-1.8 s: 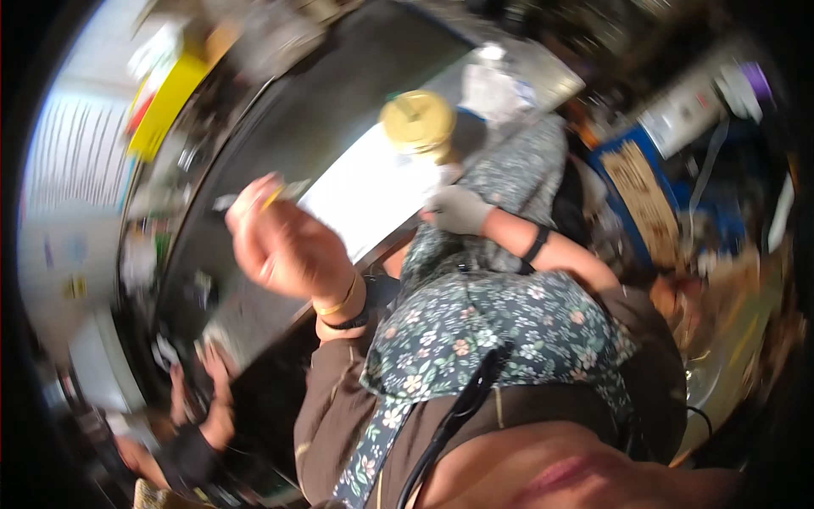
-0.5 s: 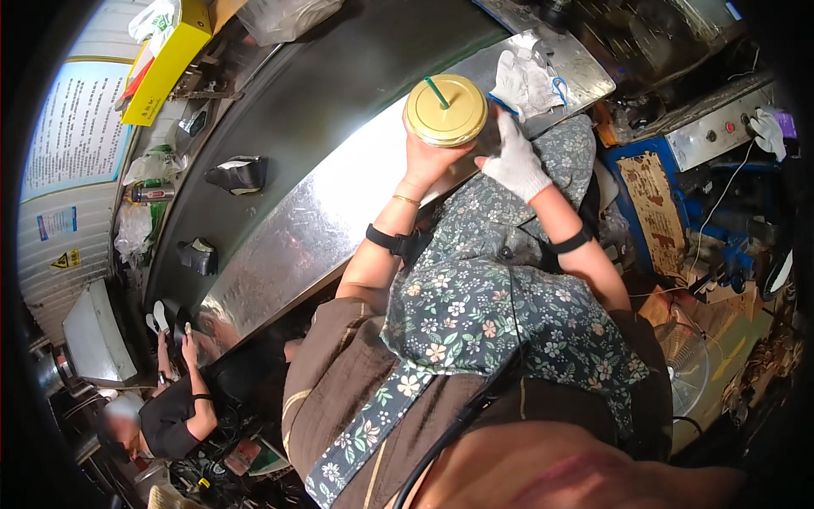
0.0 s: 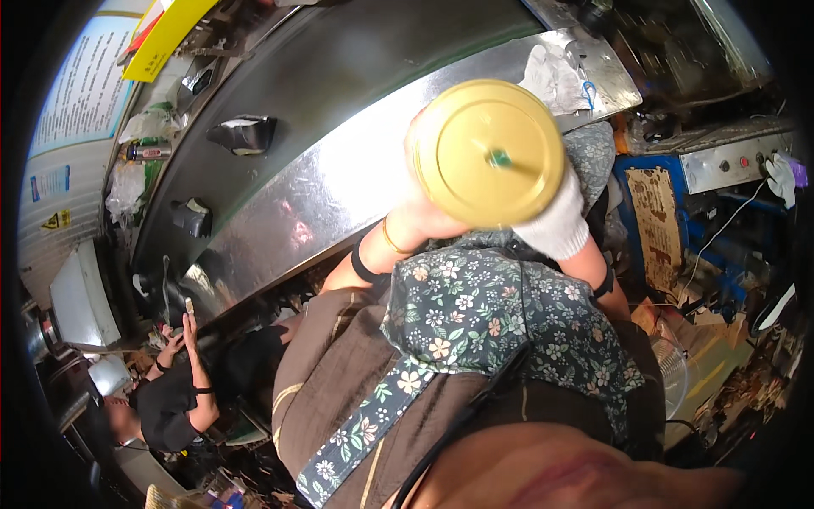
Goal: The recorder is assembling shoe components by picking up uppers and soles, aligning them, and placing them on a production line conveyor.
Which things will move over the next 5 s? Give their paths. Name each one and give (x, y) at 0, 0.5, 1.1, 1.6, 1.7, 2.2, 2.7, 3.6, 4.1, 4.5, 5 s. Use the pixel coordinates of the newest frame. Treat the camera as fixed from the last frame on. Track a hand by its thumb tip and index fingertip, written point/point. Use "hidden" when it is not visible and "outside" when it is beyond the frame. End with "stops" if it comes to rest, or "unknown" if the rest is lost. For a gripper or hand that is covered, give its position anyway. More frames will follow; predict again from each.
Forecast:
gold lidded cup with green straw: (488, 155) (527, 215) (537, 219) (537, 216) (537, 221) (531, 221) (504, 138) (472, 107) stops
left hand: (505, 202)/(482, 132) (488, 218)/(493, 182) (495, 202)/(488, 169) (499, 208)/(480, 167) (500, 210)/(480, 165) (512, 238)/(479, 163) (522, 193)/(488, 107) (465, 159)/(465, 128) (457, 141)/(460, 128) (451, 138)/(454, 127) (478, 147)/(441, 75)

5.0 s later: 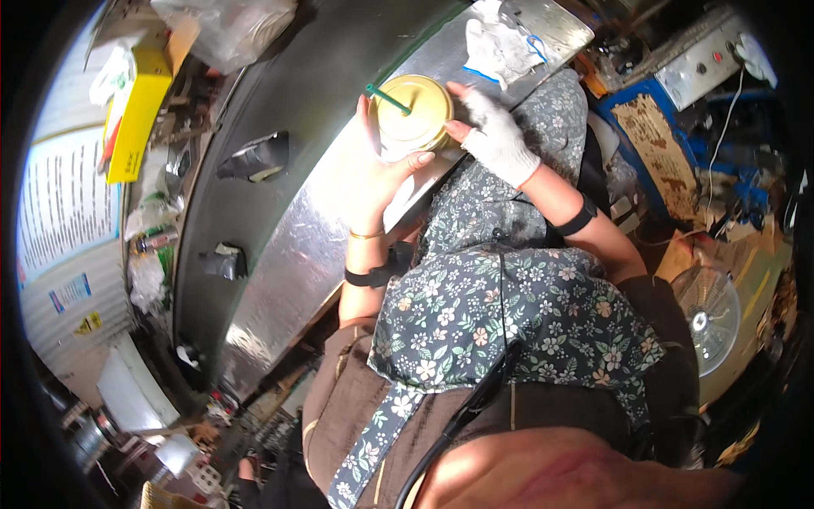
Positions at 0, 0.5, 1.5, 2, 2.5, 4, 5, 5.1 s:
gold lidded cup with green straw: (415, 116) (409, 120) (412, 124) (417, 129) (416, 127) (403, 131) stops
left hand: (433, 153)/(369, 99) (412, 171)/(378, 90) (435, 154)/(394, 101) (445, 162)/(408, 105) (442, 160)/(403, 104) (365, 129)/(360, 125) (366, 109)/(364, 118) (365, 109)/(365, 118)
right hand: (445, 127)/(449, 91) (442, 111)/(435, 105) (443, 88)/(448, 100) (438, 97)/(450, 91) (438, 92)/(446, 90) (443, 119)/(448, 120) stops

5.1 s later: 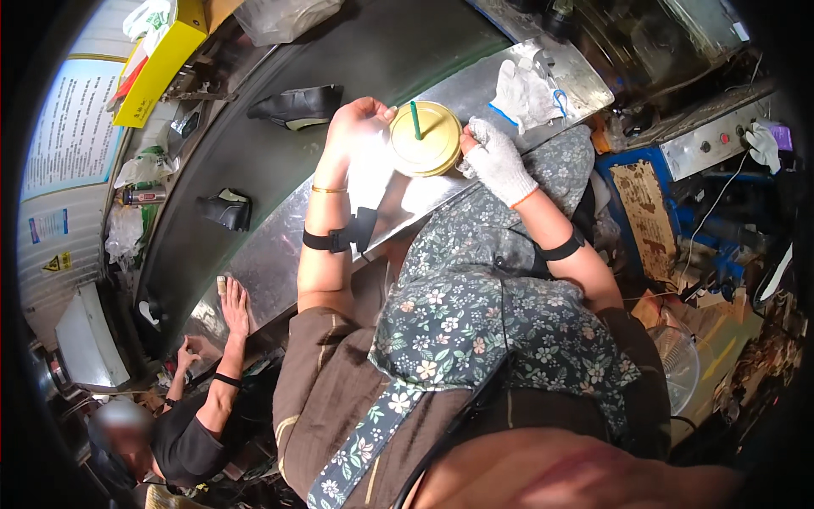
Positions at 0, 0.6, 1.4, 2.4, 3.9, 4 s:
gold lidded cup with green straw: (425, 140) (422, 140) (426, 137) (434, 141) (457, 132) (457, 131)
left hand: (391, 112)/(388, 120) (386, 122)/(390, 113) (386, 143)/(388, 126) (396, 122)/(395, 122) (470, 171)/(426, 119) (468, 170)/(425, 120)
right hand: (462, 140)/(463, 142) (444, 142)/(454, 122) (456, 127)/(452, 114) (459, 122)/(448, 107) (481, 100)/(464, 99) (481, 99)/(465, 99)

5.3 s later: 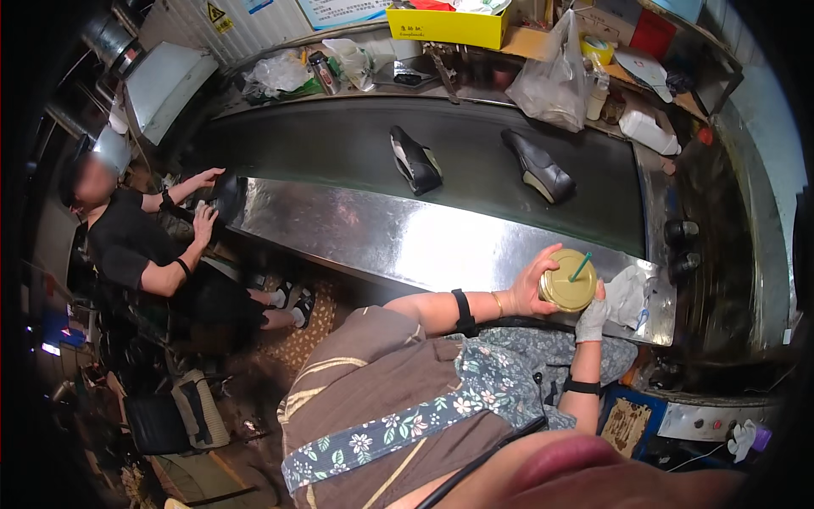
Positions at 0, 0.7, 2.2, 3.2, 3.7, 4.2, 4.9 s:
gold lidded cup with green straw: (567, 281) (566, 281) (587, 359) (595, 354) (641, 289) (657, 162) (662, 164)
left hand: (555, 311)/(556, 263) (557, 312)/(558, 264) (570, 391)/(574, 375) (579, 385)/(585, 362) (612, 329)/(644, 274) (665, 167)/(653, 144) (668, 268)/(677, 222)
right hand: (601, 281)/(586, 275) (601, 281)/(588, 273) (589, 435)/(653, 374) (591, 445)/(644, 397) (653, 370)/(665, 307) (585, 353)/(591, 347) (584, 357)/(593, 350)

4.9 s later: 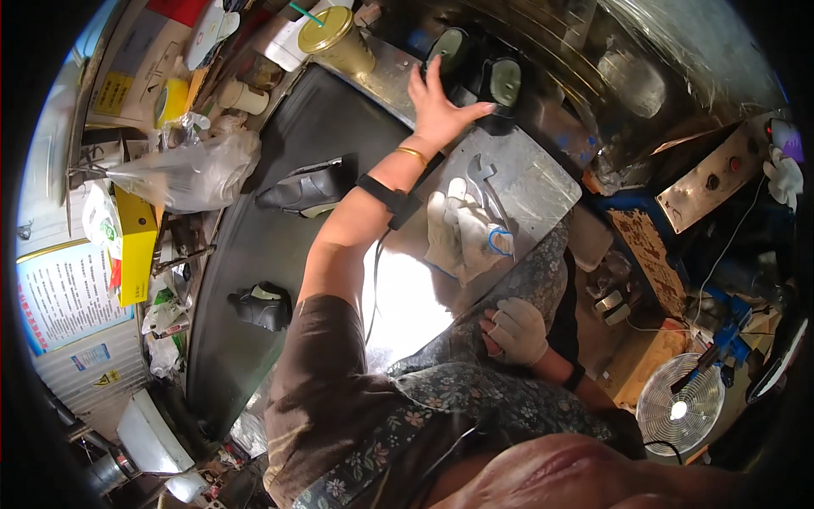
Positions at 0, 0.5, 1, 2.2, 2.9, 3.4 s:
black shoe with white bottom: (308, 187) (308, 187) (311, 192) (510, 373) (510, 383) (470, 339)
black shoe with pale insole: (448, 55) (495, 35) (495, 35) (495, 35) (495, 35) hidden
black shoe with pale insole: (501, 93) (539, 76) (539, 76) (539, 76) (539, 76) hidden
left hand: (494, 112)/(441, 56) (444, 118)/(433, 75) (328, 199)/(294, 187) (540, 317)/(564, 309) (523, 372)/(519, 318) (479, 326)/(477, 288)
right hand: (491, 333)/(491, 323) (493, 329)/(492, 323) (496, 316)/(497, 309) (533, 353)/(516, 342) (531, 351)/(536, 319) (500, 318)/(501, 309)

